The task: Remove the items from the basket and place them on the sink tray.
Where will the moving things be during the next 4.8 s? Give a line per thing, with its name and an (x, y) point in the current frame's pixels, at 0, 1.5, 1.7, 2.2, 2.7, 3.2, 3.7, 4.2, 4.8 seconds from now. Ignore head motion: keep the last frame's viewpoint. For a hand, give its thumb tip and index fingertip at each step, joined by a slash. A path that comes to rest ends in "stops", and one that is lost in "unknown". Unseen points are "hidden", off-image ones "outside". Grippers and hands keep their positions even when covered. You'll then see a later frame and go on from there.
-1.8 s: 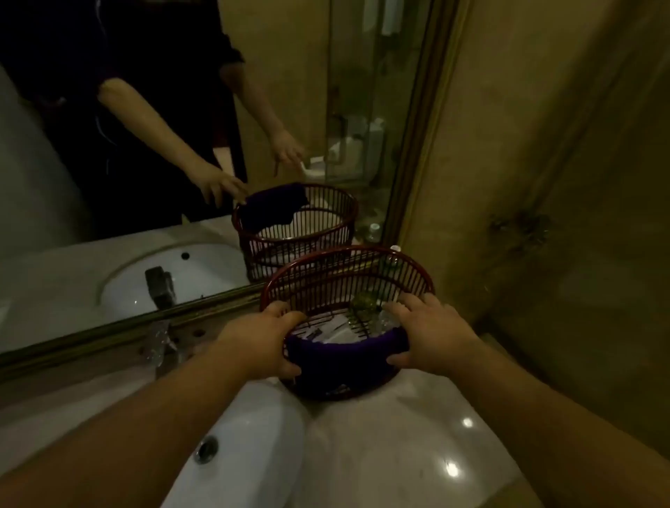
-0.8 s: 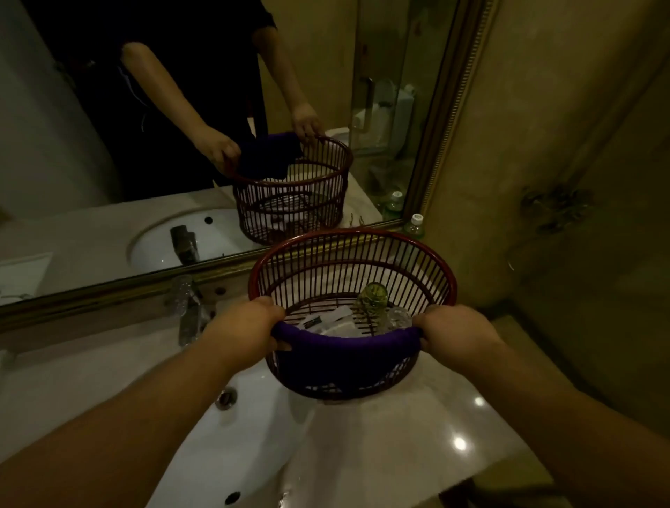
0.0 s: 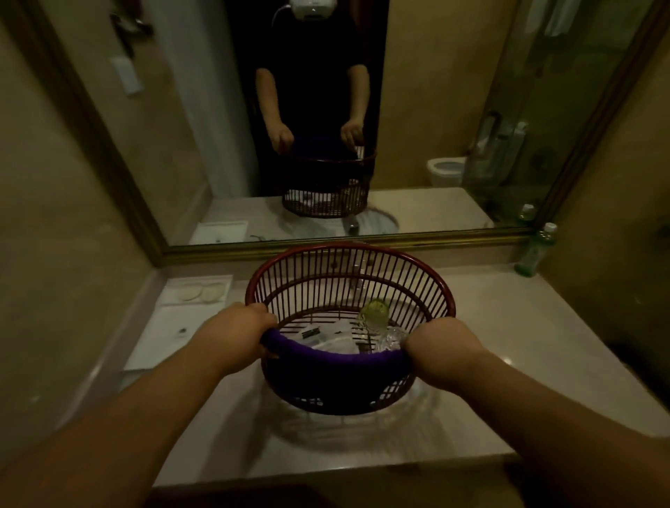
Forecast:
red plastic basket: (349, 323) (143, 398) (139, 400) (132, 401) (126, 403) (148, 394) (159, 396) (147, 388) (149, 373)
purple cloth: (335, 375) (110, 480) (104, 482) (102, 481) (112, 484) (94, 493) stops
green glass cup: (375, 315) (190, 388) (186, 390) (179, 384) (174, 387) (177, 385) (179, 384) (180, 383) (113, 284)
clear glass cup: (390, 339) hidden hidden hidden hidden hidden (229, 416) stops
long white toiletry packet: (319, 333) (135, 413) (133, 415) (136, 411) (136, 413) (145, 410) stops
long white toiletry packet: (333, 341) (140, 430) (138, 432) (141, 428) (142, 431) (151, 428) stops
long translucent toiletry packet: (337, 348) (147, 443) stops
left hand: (278, 353)/(275, 337) (1, 451)/(36, 424) outside/(30, 428) outside/(20, 430) (25, 506)/(48, 406) (68, 429)/(40, 382) (41, 407)/(8, 381) (50, 405)/(16, 383) (54, 389)/(20, 375)
right hand: (407, 359)/(409, 357) (167, 449)/(176, 444) (158, 458)/(166, 450) (152, 449)/(156, 443) (125, 488)/(143, 447) (136, 435)/(161, 397) (193, 382)/(184, 369) (188, 382)/(173, 363) (105, 292)/(101, 259)

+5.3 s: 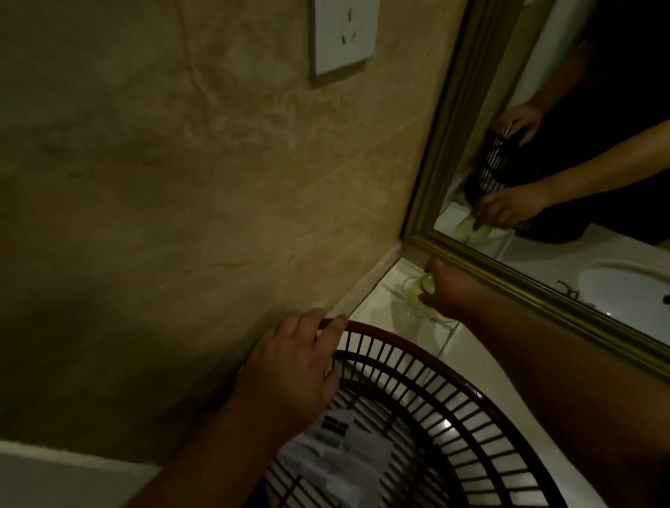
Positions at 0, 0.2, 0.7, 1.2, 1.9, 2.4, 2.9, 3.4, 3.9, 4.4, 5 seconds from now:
red plastic basket: (382, 435) (376, 411) (372, 403) (385, 483) (370, 489) (375, 474) (392, 423) (371, 402) (389, 467) (387, 500) (381, 489)
green glass cup: (419, 293) (418, 286) (414, 283) (419, 277) stops
clear glass cup: outside outside outside outside outside (454, 350) (455, 296) (442, 302) (451, 296) stops
long white toiletry packet: (337, 429) (337, 429) (337, 429) (337, 429) (337, 429) (337, 429) (337, 429) (337, 429) (337, 429) (307, 432) (347, 436)
left hand: (336, 372)/(334, 324) (350, 350)/(347, 317) (343, 348)/(344, 326) (348, 337)/(342, 322) (348, 340)/(341, 321) (342, 343)/(337, 329) (344, 336)/(341, 324) (329, 341)/(336, 320) (337, 347)/(333, 331) (341, 339)/(333, 323) (335, 348)/(328, 331)
right hand: (419, 300)/(430, 274) (420, 289)/(426, 267) (421, 274)/(417, 253) (408, 437)/(418, 419) outside/(416, 504) (459, 350)/(475, 305) (454, 294)/(472, 273) (444, 293)/(460, 279) (426, 328)/(431, 324) (332, 465)/(337, 436) (390, 428)/(367, 390)

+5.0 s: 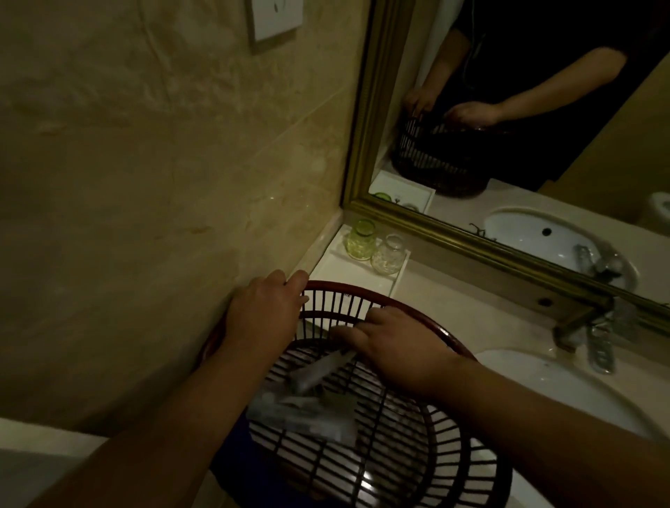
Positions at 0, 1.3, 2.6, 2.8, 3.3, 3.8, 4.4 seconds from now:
red plastic basket: (356, 403) (341, 351) (360, 410) (350, 409) (353, 391) (354, 352) (347, 355)
long white toiletry packet: (322, 369) (320, 275) stops
long white toiletry packet: (301, 407) (301, 407) (287, 395) (305, 382) (337, 278) (346, 274) (334, 282)
right hand: (357, 352)/(334, 327) (333, 268)/(325, 265) (311, 407)/(299, 387) (353, 381)/(340, 361) (371, 264)/(355, 250) (354, 265)/(344, 262) (349, 274)/(332, 264)

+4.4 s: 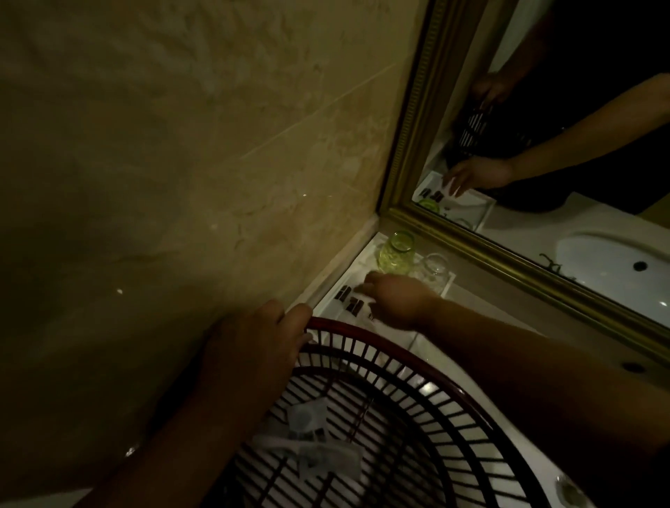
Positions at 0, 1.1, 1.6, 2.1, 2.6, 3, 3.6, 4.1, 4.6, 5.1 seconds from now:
red plastic basket: (351, 424) (347, 501) (346, 488) (350, 477) (360, 438) (355, 416) (361, 475) (356, 501) (348, 488) (345, 452)
long translucent toiletry packet: (307, 452) (286, 454) (330, 435) (346, 413) (391, 307) (373, 314) stops
small dark-capped bottle: (306, 417) (306, 417) (306, 417) (306, 417) (306, 417) (306, 417) (306, 417) (295, 421) (304, 406) (414, 305)
left hand: (304, 336)/(299, 325) (302, 337)/(293, 321) (299, 341)/(293, 324) (295, 349)/(291, 331) (304, 342)/(299, 325) (307, 343)/(302, 326) (305, 338)/(300, 321) (304, 337)/(293, 322) stops
right hand: (374, 300)/(355, 285) (314, 451)/(307, 435) (351, 446)/(347, 427) (389, 401)/(383, 369) (400, 287)/(395, 281) (378, 327)/(372, 303) (402, 294)/(400, 289) (292, 449)/(287, 422) (295, 434)/(299, 408) (407, 316)/(398, 285)

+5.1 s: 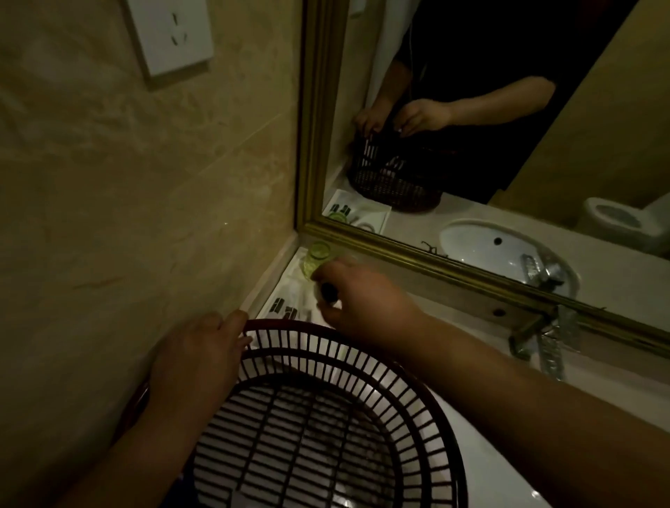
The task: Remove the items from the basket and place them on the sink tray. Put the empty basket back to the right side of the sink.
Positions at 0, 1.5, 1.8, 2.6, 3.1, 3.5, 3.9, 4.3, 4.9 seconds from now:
red plastic basket: (295, 424) (310, 411) (301, 440) (305, 462) (298, 452) (302, 422) (308, 407) (309, 407) (299, 457)
small dark-capped bottle: (329, 292) (346, 306) stops
small white sachet with black label: outside outside outside outside (270, 367) (326, 297) (331, 320) (329, 323) (333, 325)
right hand: (320, 296)/(311, 276) (344, 323)/(330, 304) (337, 315)/(327, 302) outside (289, 394)/(269, 359) (333, 300)/(323, 289) (343, 331)/(335, 323) (341, 333)/(328, 317) (381, 375)/(393, 331)

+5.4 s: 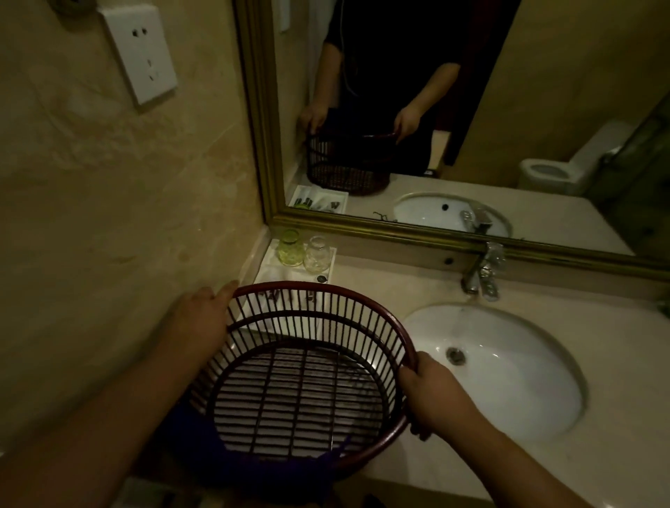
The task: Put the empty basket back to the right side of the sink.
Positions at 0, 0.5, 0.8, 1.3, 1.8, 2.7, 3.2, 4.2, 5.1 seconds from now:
red plastic basket: (298, 382) (380, 374) (502, 372) outside outside outside outside outside outside
purple cloth: (246, 466) (361, 462) (513, 459) outside outside outside outside outside outside
left hand: (224, 317)/(231, 278) (279, 305)/(274, 310) (396, 294)/(388, 298) (567, 286)/(561, 286) (611, 259)/(597, 261) (617, 254)/(609, 259) (622, 254)/(615, 259) (635, 255)/(621, 255) outside
right hand: (401, 368)/(399, 372) (505, 364)/(499, 371) (651, 388)/(635, 391) outside outside outside outside outside outside

